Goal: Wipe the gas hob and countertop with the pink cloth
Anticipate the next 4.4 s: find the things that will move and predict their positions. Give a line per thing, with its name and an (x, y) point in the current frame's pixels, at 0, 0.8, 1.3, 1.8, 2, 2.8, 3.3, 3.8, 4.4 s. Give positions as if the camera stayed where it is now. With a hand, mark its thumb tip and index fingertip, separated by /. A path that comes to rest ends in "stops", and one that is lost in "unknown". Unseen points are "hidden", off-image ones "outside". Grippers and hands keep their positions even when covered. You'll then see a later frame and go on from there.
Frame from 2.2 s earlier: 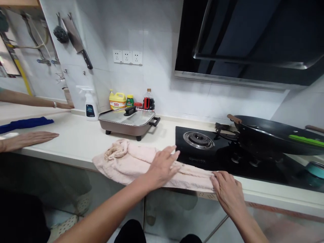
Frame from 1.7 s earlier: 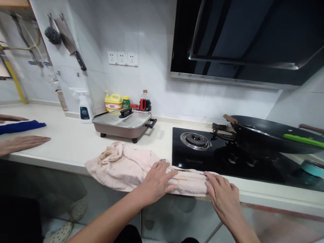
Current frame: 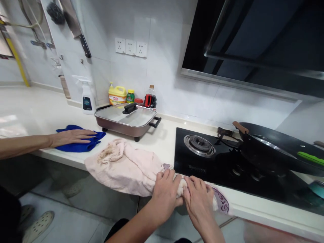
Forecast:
pink cloth: (148, 173) (155, 178) (156, 177) (148, 176) (151, 176) (154, 177) (152, 177) (151, 176) (149, 175)
left hand: (183, 194)/(181, 180) (195, 200)/(189, 180) (200, 200)/(195, 184) (179, 200)/(177, 177) (187, 202)/(184, 179) (191, 202)/(186, 182) (183, 200)/(182, 181) (182, 199)/(175, 180) (177, 198)/(175, 181)
right hand: (188, 188)/(183, 179) (199, 190)/(192, 181) (202, 189)/(199, 182) (183, 185)/(179, 177) (194, 187)/(188, 178) (201, 190)/(196, 181) (198, 188)/(194, 180) (185, 187)/(182, 178) (185, 188)/(183, 178)

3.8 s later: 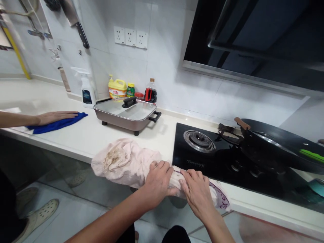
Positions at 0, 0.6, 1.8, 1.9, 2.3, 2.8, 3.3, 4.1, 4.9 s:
pink cloth: (149, 169) (147, 168) (151, 171) (152, 170) (150, 168) (150, 169) (150, 169) (151, 171) (159, 174)
left hand: (179, 192)/(173, 174) (174, 191)/(172, 175) (180, 193)/(173, 169) (181, 194)/(175, 171) (176, 189)/(172, 170) (176, 191)/(171, 167) (183, 193)/(178, 168) (202, 202)/(193, 177) (221, 204)/(215, 182)
right hand: (183, 181)/(180, 171) (182, 182)/(181, 172) (193, 187)/(190, 177) (195, 188)/(192, 178) (191, 187)/(190, 176) (194, 187)/(192, 176) (210, 194)/(203, 183) (207, 184)/(203, 177) (226, 191)/(226, 184)

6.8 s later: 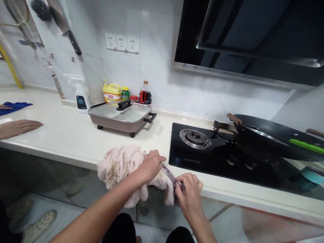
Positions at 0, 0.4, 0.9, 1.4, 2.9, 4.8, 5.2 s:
pink cloth: (138, 169) (136, 169) (137, 170) (149, 177) (203, 191) (254, 240) (216, 195)
left hand: (160, 163)/(166, 162) (160, 163)/(163, 164) (159, 164)/(162, 166) (153, 175)/(153, 161) (181, 178)/(176, 181) outside (190, 181)/(200, 176)
right hand: (179, 183)/(176, 183) (181, 182)/(177, 180) (182, 186)/(174, 186) (192, 177)/(186, 175) (266, 187)/(258, 185) (273, 189)/(269, 186) (261, 181)/(252, 178)

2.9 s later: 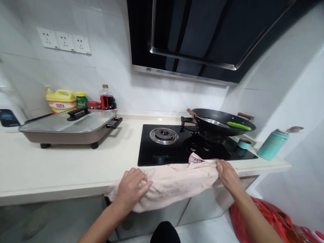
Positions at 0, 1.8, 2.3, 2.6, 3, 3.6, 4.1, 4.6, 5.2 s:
pink cloth: (172, 182) (212, 207) (182, 182) (197, 185) (201, 177) (207, 174) (203, 179) (196, 184) (176, 188)
left hand: (148, 178)/(145, 182) (193, 240)/(192, 228) (156, 177)/(164, 170) (169, 180)/(178, 174) (172, 181)/(179, 174) (177, 181)/(184, 173) (179, 185)/(184, 175) (176, 184)/(184, 179) (155, 179)/(161, 175)
right hand: (217, 163)/(214, 163) (222, 163)/(221, 161) (213, 159)/(209, 159) (225, 147)/(225, 145) (214, 156)/(210, 151) unknown

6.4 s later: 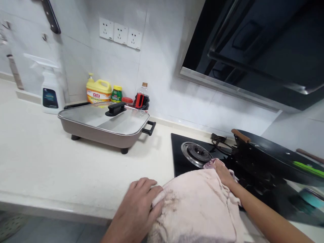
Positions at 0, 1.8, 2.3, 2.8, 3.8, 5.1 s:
pink cloth: (197, 208) hidden hidden (178, 210) (129, 218) (146, 219)

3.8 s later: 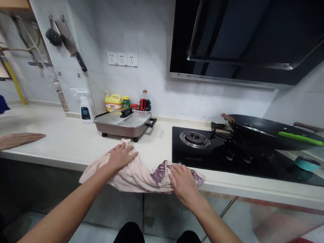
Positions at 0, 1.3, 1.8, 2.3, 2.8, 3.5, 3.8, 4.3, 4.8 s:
pink cloth: (142, 175) (152, 177) (148, 174) (145, 174) (162, 185) (175, 186) (175, 177) (176, 178) (181, 178)
left hand: (136, 153)/(133, 148) (141, 156)/(139, 149) (143, 156)/(140, 150) (140, 153)/(139, 150) (143, 160)/(143, 154) (145, 158)/(146, 158) (142, 145)/(142, 147) (153, 152)/(151, 156) (175, 171)/(177, 164)
right hand: (172, 174)/(170, 168) (198, 174)/(195, 169) (191, 171)/(194, 172) (185, 177)/(187, 180) (223, 182)/(221, 194) (240, 188)/(242, 192) (241, 183)/(240, 186) (235, 173)/(234, 174) (222, 172)/(221, 171)

